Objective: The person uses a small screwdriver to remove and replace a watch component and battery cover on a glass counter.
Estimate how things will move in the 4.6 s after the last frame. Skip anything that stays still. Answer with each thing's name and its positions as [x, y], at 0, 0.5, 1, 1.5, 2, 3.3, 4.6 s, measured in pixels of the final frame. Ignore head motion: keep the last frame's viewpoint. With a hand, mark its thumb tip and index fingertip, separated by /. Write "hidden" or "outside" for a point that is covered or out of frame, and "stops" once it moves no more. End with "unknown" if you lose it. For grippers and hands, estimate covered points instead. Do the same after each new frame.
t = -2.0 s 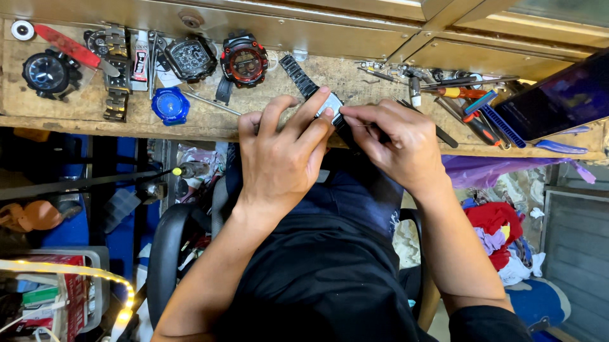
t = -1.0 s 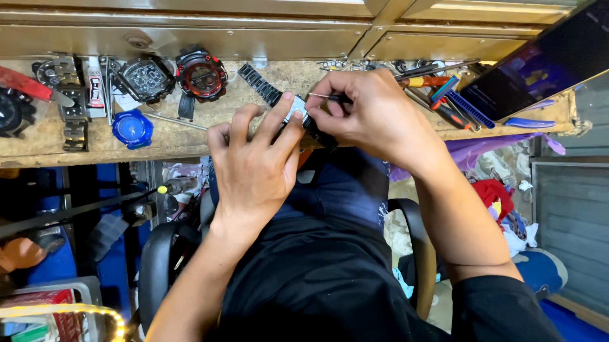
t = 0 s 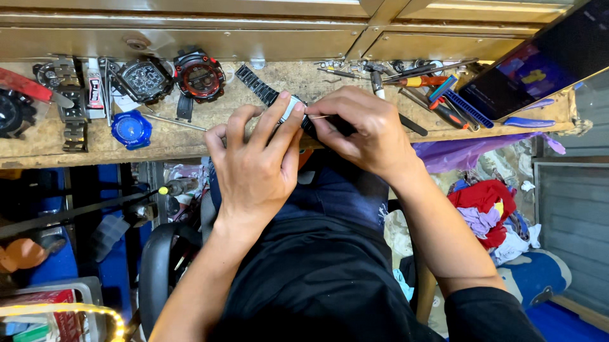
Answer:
small black precision screwdriver: [325, 117] [327, 124] [330, 113] [334, 99] [338, 84] [322, 89] hidden
right hand: [313, 117]/[308, 109] [315, 122]/[306, 113] [321, 118]/[310, 103] [343, 105]/[348, 98] [339, 88]/[327, 87] [316, 100]/[327, 76] [314, 106]/[323, 109]

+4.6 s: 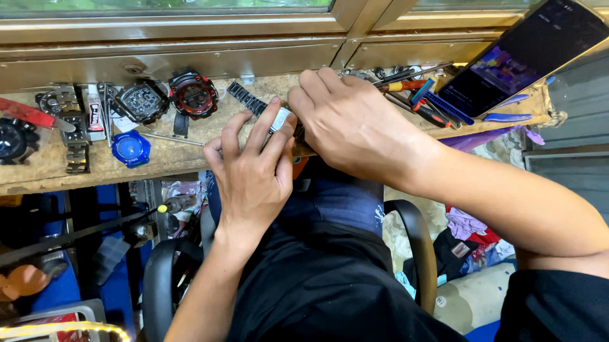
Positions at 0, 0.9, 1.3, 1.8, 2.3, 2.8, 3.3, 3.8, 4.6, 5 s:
small black precision screwdriver: hidden hidden hidden hidden hidden [326, 75] [312, 99] [310, 101] [316, 143] [315, 150]
left hand: [288, 138]/[294, 121] [288, 139]/[294, 124] [290, 139]/[295, 120] [291, 137]/[295, 116] [289, 138]/[294, 120] [289, 138]/[293, 121] [289, 138]/[292, 118] [287, 138]/[286, 113] [263, 154]/[286, 116] [263, 154]/[285, 117]
right hand: [301, 113]/[309, 115] [310, 111]/[305, 111] [304, 118]/[312, 111] [308, 105]/[309, 109] [302, 111]/[308, 113] [313, 89]/[317, 84] [300, 108]/[301, 95] [304, 110]/[299, 103] [292, 137]/[291, 131] [291, 138]/[287, 130]

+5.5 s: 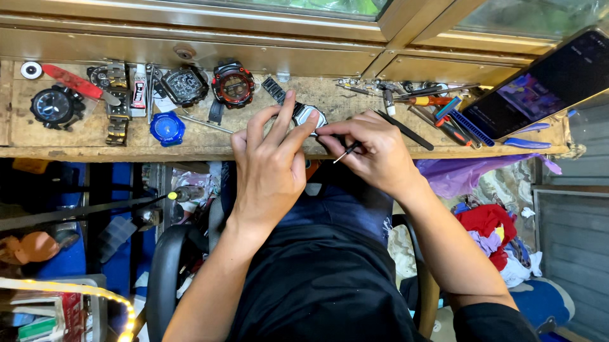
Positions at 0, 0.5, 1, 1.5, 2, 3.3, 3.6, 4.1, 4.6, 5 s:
small black precision screwdriver: [346, 152] [358, 114] [346, 112] [341, 109] [340, 109] hidden hidden hidden hidden hidden
left hand: [292, 153]/[317, 117] [298, 149]/[318, 119] [302, 149]/[319, 119] [302, 150]/[319, 118] [301, 149]/[319, 117] [305, 146]/[307, 141] [309, 145]/[312, 132] [308, 146]/[313, 135] [307, 148]/[312, 133] [308, 145]/[316, 129]
right hand: [322, 141]/[321, 132] [370, 117]/[370, 108] [355, 106]/[341, 108] [336, 113]/[329, 104] [333, 113]/[328, 106] [332, 134]/[333, 130] [321, 145]/[336, 134] [330, 127]/[335, 132] [329, 131]/[331, 127] [322, 132]/[332, 128]

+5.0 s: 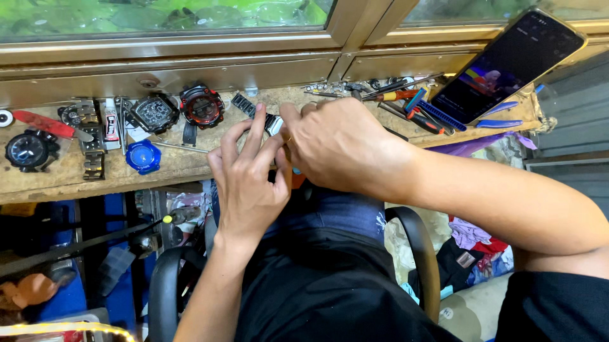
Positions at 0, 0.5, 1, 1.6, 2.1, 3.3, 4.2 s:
silver watch with black metal band: [275, 124] [275, 124] [275, 125] [279, 131] [277, 134] [278, 141] [277, 143]
left hand: [279, 154]/[285, 137] [278, 154]/[282, 143] [279, 155]/[282, 142] [281, 157]/[288, 135] [296, 149]/[283, 128] [280, 161]/[274, 136] [280, 162]/[274, 137]
right hand: [291, 139]/[301, 134] [303, 131]/[307, 142] [296, 132]/[299, 132] [327, 122]/[318, 129] [317, 116]/[313, 107] [291, 125]/[285, 120] [285, 130]/[282, 127]

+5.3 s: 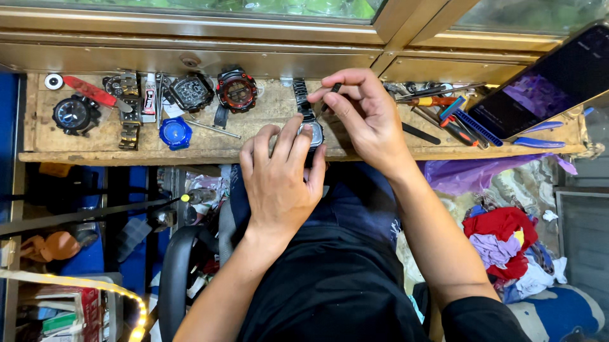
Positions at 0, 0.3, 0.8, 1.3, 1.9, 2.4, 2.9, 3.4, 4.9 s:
small black precision screwdriver: [331, 96] [332, 95] [329, 100] hidden hidden hidden hidden hidden [308, 122]
left hand: [321, 145]/[308, 129] [322, 144]/[308, 130] [323, 144]/[308, 131] [325, 147]/[314, 131] [322, 153]/[312, 143] [329, 146]/[319, 126] stops
right hand: [325, 97]/[324, 79] [326, 95]/[325, 79] [319, 106]/[327, 93] [315, 114]/[325, 109] [318, 113]/[323, 123] [321, 106]/[324, 110] [320, 113]/[324, 97] [317, 117]/[320, 92] [320, 108]/[344, 107]

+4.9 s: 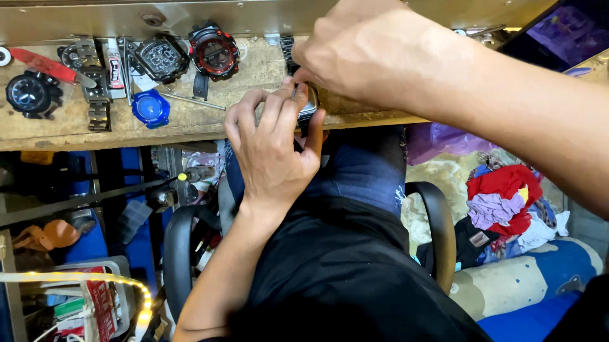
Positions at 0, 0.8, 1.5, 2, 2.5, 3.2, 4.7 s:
silver watch with black metal band: [305, 100] [305, 102] [306, 101] [285, 94] [285, 97] [345, 85] [309, 75]
small black precision screwdriver: [295, 89] [295, 87] [296, 88] [342, 21] [321, 54] [405, 49] [346, 52]
left hand: [321, 112]/[304, 96] [321, 114]/[304, 99] [320, 112]/[304, 99] [298, 110]/[277, 74] [290, 112]/[283, 78] [331, 106]/[360, 47] [309, 91]/[310, 76]
right hand: [307, 71]/[335, 68] [320, 58]/[348, 64] [331, 61]/[362, 77] [341, 37]/[342, 20] [324, 62]/[324, 56] [393, 52]/[384, 48] [325, 63]/[325, 55]

